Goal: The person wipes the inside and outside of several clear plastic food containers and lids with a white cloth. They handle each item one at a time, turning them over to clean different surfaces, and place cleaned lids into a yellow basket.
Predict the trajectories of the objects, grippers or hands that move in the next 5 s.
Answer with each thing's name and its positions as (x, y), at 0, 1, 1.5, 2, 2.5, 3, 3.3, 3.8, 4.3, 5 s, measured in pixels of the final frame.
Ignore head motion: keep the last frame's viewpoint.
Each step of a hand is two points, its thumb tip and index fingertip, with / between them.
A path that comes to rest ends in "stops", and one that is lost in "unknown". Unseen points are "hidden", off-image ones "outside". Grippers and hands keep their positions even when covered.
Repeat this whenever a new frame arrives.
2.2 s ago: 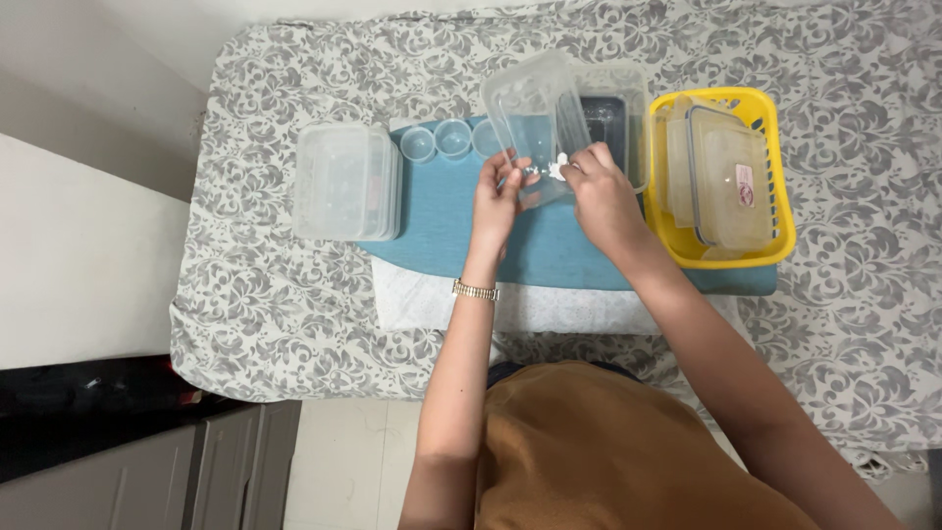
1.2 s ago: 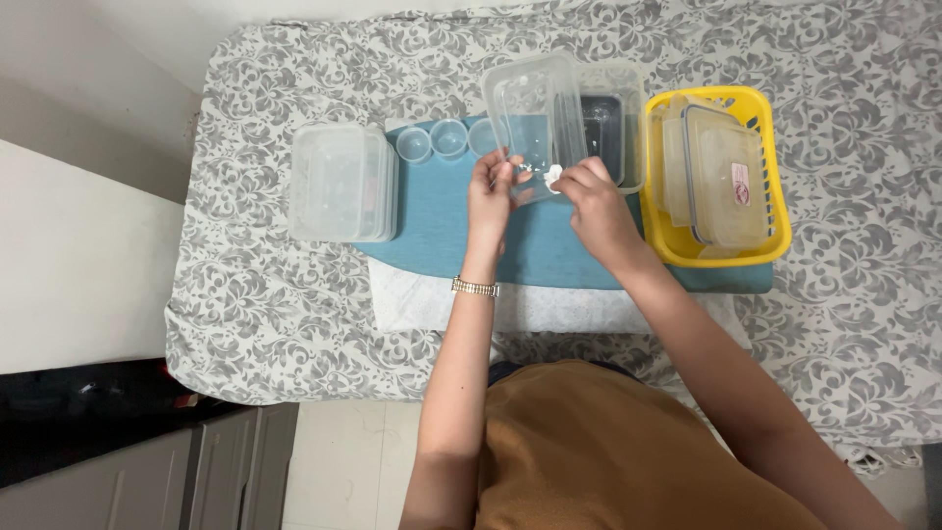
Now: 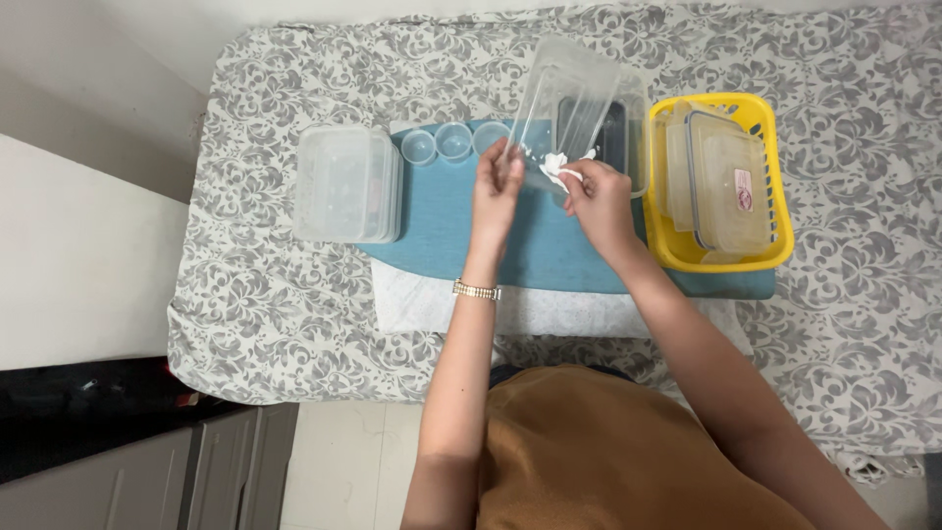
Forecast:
clear rectangular plastic container: (561, 115) (568, 121) (559, 124) (566, 127) (560, 134) (560, 131) (572, 130) (563, 129) (566, 132) (563, 139)
small crumpled white cloth: (556, 168) (582, 130) (550, 161) (545, 175) (582, 142) (534, 189) (530, 144) (535, 180) (557, 170) (538, 181)
left hand: (519, 160)/(503, 136) (525, 164)/(522, 148) (518, 167)/(517, 153) (519, 170)/(517, 154) (511, 173)/(511, 157) (515, 172)/(510, 157) (526, 171)/(520, 157) (520, 175)/(512, 158) stops
right hand: (560, 177)/(560, 173) (590, 144)/(593, 135) (568, 172)/(548, 158) (568, 185)/(545, 177) (604, 159)/(580, 142) (552, 198)/(532, 189) (548, 159)/(533, 141) (553, 196)/(528, 182) (588, 182)/(560, 170) (562, 205)/(536, 188)

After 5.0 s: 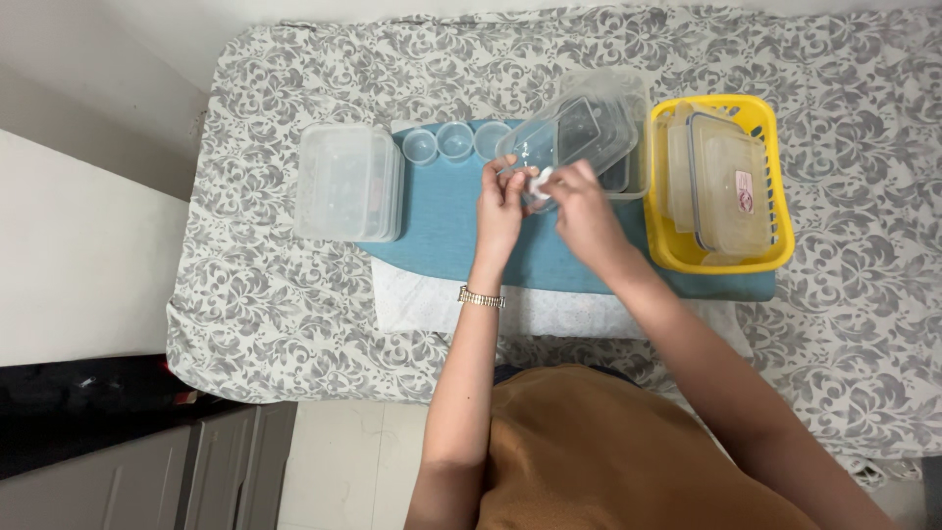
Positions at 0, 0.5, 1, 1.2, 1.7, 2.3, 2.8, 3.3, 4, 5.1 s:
clear rectangular plastic container: (567, 141) (558, 149) (547, 148) (551, 131) (529, 128) (538, 123) (538, 131) stops
small crumpled white cloth: (542, 183) (573, 164) (574, 167) (570, 165) (542, 177) (540, 176) (534, 178) (563, 170) (567, 167) (551, 190)
left hand: (519, 174)/(515, 159) (510, 174)/(508, 160) (491, 155)/(492, 146) (509, 160)/(496, 143) (512, 169)/(517, 156) (517, 165)/(522, 150) (520, 174)/(518, 157) stops
right hand: (566, 207)/(540, 190) (598, 179)/(573, 162) (588, 187)/(576, 171) (581, 188)/(570, 169) (572, 205)/(543, 183) (560, 181)/(538, 171) (552, 190)/(532, 182) (574, 177)/(563, 164) (581, 169)/(569, 148) (565, 189)/(553, 184)

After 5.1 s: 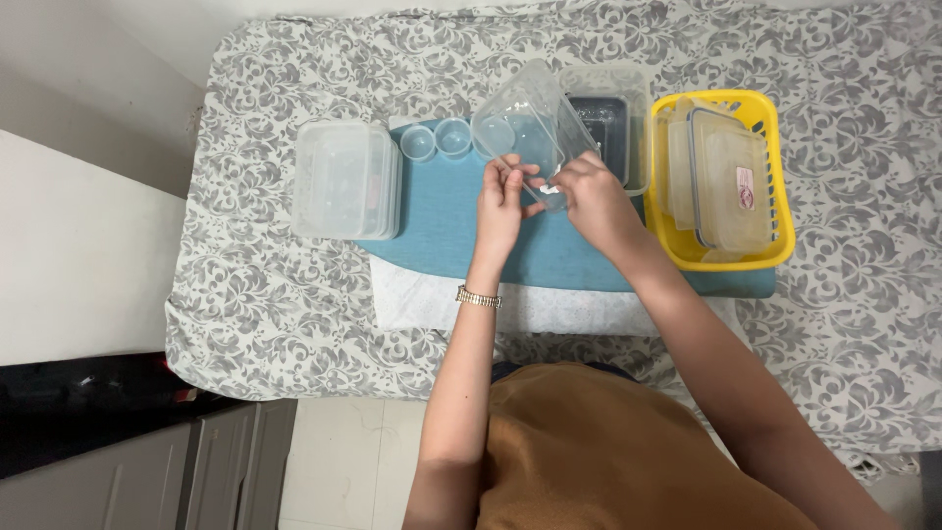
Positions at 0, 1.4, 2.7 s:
right hand: (565, 186)/(552, 181) (551, 170)/(543, 163) (565, 199)/(547, 180)

